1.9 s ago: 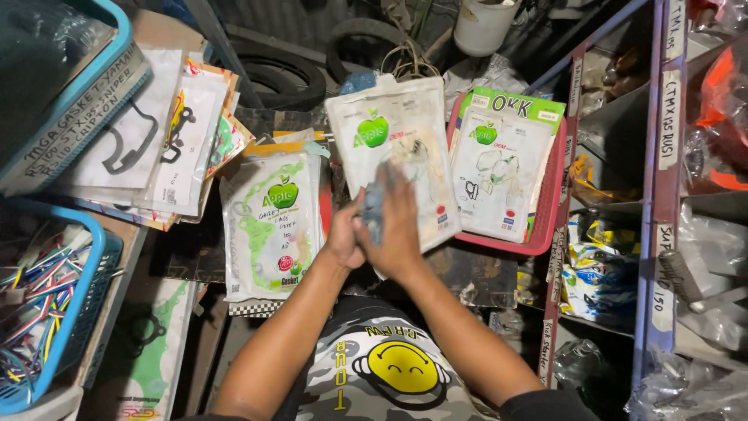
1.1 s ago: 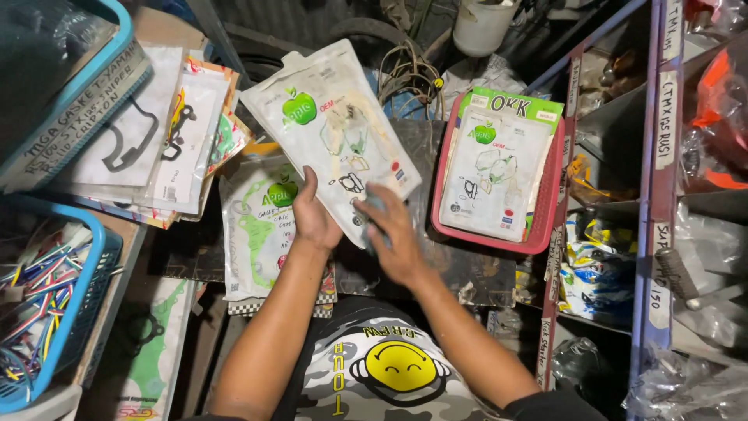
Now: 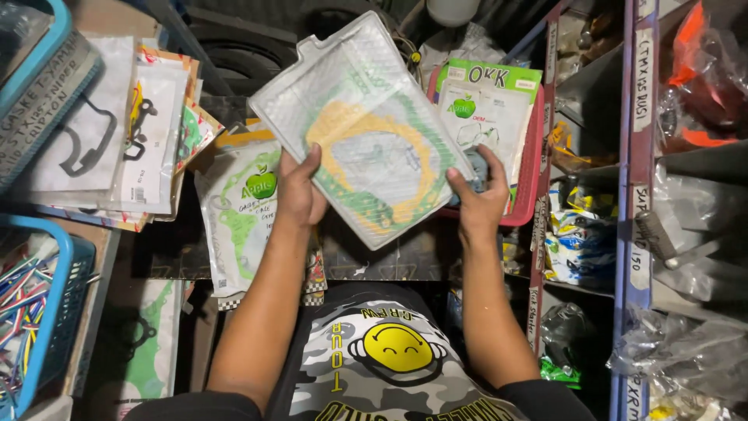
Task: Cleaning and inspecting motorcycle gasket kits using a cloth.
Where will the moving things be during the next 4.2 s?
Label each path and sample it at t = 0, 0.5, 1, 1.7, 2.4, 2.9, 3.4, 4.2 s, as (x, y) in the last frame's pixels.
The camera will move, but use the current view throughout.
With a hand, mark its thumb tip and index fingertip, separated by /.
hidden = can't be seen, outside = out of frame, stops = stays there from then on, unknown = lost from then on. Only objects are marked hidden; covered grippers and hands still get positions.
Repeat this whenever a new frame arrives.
Apple gasket kit with yellow and green gaskets: (362, 131) (370, 166) (383, 164) (377, 214) (383, 200) (395, 180) (393, 200) (387, 201)
blue-grey cloth: (473, 173) (456, 146) (404, 142) (403, 169) (408, 159) (375, 193) (418, 148) (445, 137)
left hand: (318, 146)/(304, 121) (336, 161)/(329, 136) (353, 163)/(363, 157) (354, 234)/(365, 188) (361, 209)/(368, 219) (327, 137)/(383, 141) (335, 158)/(385, 147) (304, 163)/(350, 150)
right hand: (444, 171)/(481, 146) (438, 144)/(482, 113) (381, 150)/(380, 134) (388, 168)/(399, 146) (396, 156)/(391, 133) (358, 191)/(354, 168) (406, 147)/(405, 123) (439, 134)/(441, 108)

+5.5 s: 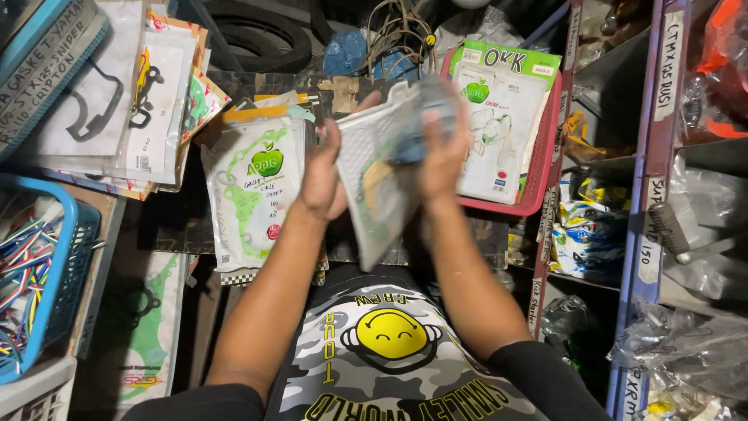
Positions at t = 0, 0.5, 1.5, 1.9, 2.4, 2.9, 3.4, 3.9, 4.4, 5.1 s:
Apple gasket kit with yellow and green gaskets: (381, 173) (395, 159) (364, 162) (375, 153) (376, 110) (351, 104) (371, 83) (346, 73) stops
blue-grey cloth: (423, 123) (344, 147) (432, 134) (441, 151) (338, 191) (417, 139) (454, 136) (388, 171) (359, 198) (364, 195)
left hand: (336, 112)/(378, 96) (322, 117)/(360, 101) (280, 119)/(320, 84) (292, 125)/(312, 115) (322, 140)/(338, 128) (297, 119)/(338, 106) (354, 142)/(363, 131) (331, 120)/(347, 107) (324, 117)/(341, 112) (321, 113)/(337, 105)
right hand: (423, 111)/(443, 78) (344, 154)/(348, 104) (429, 128)/(435, 100) (423, 138)/(450, 115) (320, 188)/(323, 146) (417, 131)/(429, 100) (446, 121)/(478, 103) (375, 166)/(381, 149) (348, 190)/(344, 180) (349, 190)/(347, 180)

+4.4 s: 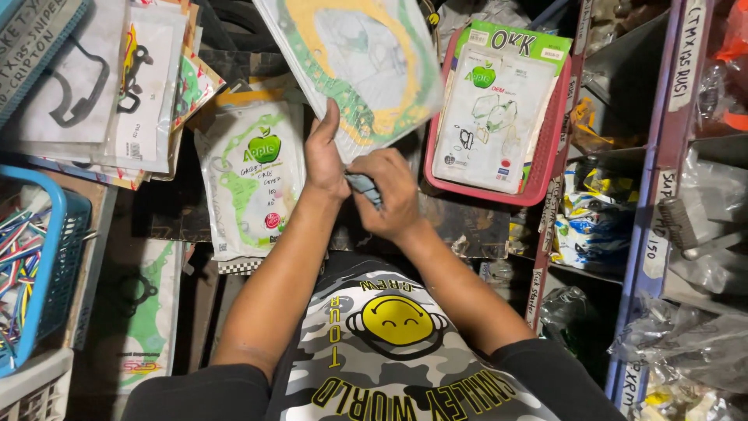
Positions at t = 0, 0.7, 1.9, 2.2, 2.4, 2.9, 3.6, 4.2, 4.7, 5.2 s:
Apple gasket kit with yellow and green gaskets: (353, 49) (348, 48) (354, 53) (367, 51) (361, 52) (365, 44) (377, 41) (361, 33) (359, 43) (364, 34)
blue-grey cloth: (365, 187) (369, 184) (431, 156) (387, 188) (435, 153) (385, 185) (438, 160) (438, 152) (427, 154) (423, 153)
left hand: (328, 101)/(345, 95) (324, 96)/(340, 87) (335, 105)/(350, 93) (339, 101)/(355, 90) (336, 106)/(348, 94) (339, 96)/(353, 90) (328, 106)/(340, 86) (377, 113)/(377, 89) (374, 107)/(395, 95) (380, 112)/(383, 89)
right hand: (353, 178)/(349, 168) (354, 178)/(351, 168) (419, 152)/(415, 140) (373, 183)/(366, 170) (428, 145)/(430, 133) (372, 181)/(368, 165) (455, 125)/(455, 123) (450, 120)/(462, 104) (414, 136)/(416, 135) (412, 134)/(414, 127)

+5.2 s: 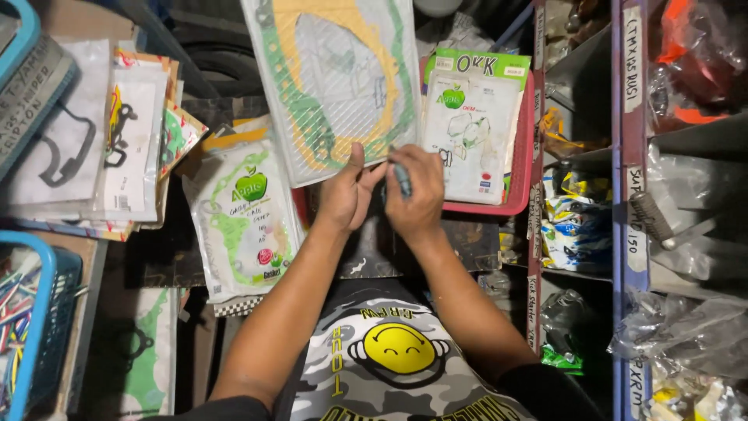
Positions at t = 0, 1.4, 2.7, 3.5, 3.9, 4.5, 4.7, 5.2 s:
Apple gasket kit with yellow and green gaskets: (333, 76) (327, 56) (325, 57) (327, 55) (344, 65) (359, 71) (361, 89) (362, 80)
blue-grey cloth: (401, 179) (418, 170) (433, 161) (429, 176) (389, 206) (393, 188) (417, 170) (387, 196)
left hand: (356, 145)/(357, 123) (351, 141)/(346, 120) (349, 143)/(347, 124) (341, 140)/(336, 124) (385, 147)/(376, 141) (375, 145)/(373, 142) (376, 152)/(373, 146) (377, 146)/(372, 138)
right hand: (388, 162)/(389, 155) (404, 157)/(404, 152) (416, 154)/(430, 154) (435, 145)/(440, 139) (379, 173)/(385, 172) (387, 181)/(380, 174) (414, 162)/(409, 153) (382, 190)/(371, 184)

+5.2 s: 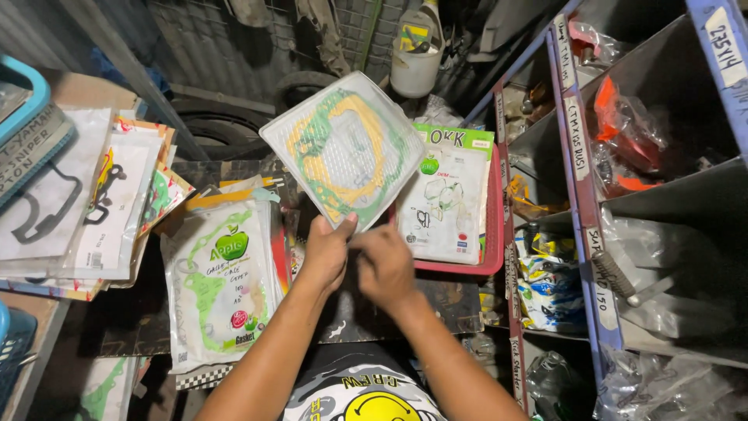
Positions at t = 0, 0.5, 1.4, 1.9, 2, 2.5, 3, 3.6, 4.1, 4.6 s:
Apple gasket kit with yellow and green gaskets: (344, 152) (354, 164) (345, 184) (338, 172) (334, 176) (331, 168) (339, 173) stops
blue-grey cloth: (366, 257) (381, 249) (390, 267) (382, 245) (380, 243) (414, 244) (411, 240) (418, 241) (411, 244) (394, 244)
left hand: (356, 210)/(353, 203) (351, 220)/(347, 212) (339, 215)/(343, 197) (344, 217)/(367, 203) (333, 217)/(362, 203) (335, 214)/(358, 197) (336, 215)/(358, 200) (337, 214)/(368, 205) (344, 214)/(377, 205) (346, 215)/(375, 206)
right hand: (361, 252)/(350, 246) (374, 243)/(366, 241) (382, 228)/(384, 229) (370, 233)/(366, 230) (374, 232)/(368, 228) (413, 225)/(410, 224) (409, 224)/(406, 224) (415, 221)/(411, 223) (407, 225)/(404, 225) (392, 233)/(384, 230)

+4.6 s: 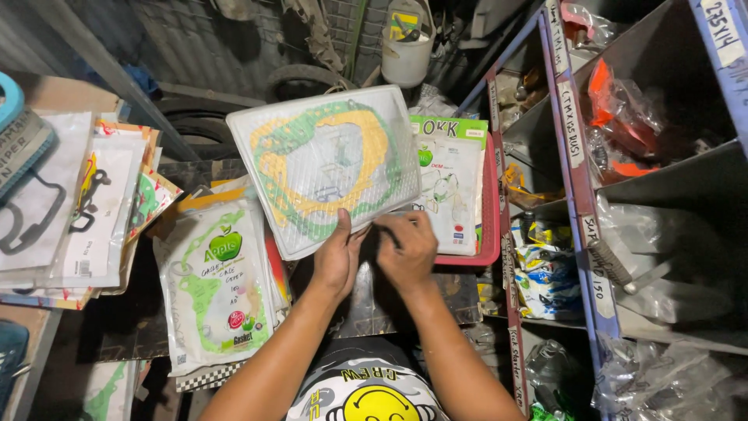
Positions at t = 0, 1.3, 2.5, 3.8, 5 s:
Apple gasket kit with yellow and green gaskets: (326, 167) (419, 191) (444, 181) (422, 191) (422, 191)
blue-grey cloth: (388, 237) (464, 283) hidden (310, 304) (311, 310)
Apple packet with green gasket and handwriting: (215, 282) (215, 282) (215, 282) (208, 282) (251, 266)
left hand: (338, 211)/(368, 200) (355, 215)/(352, 194) (398, 223)/(388, 198) (191, 310)/(185, 300) (217, 297)/(204, 299)
right hand: (386, 226)/(377, 224) (458, 237)/(460, 224) (478, 220)/(486, 210) (261, 271)/(261, 272) (277, 274)/(300, 253)

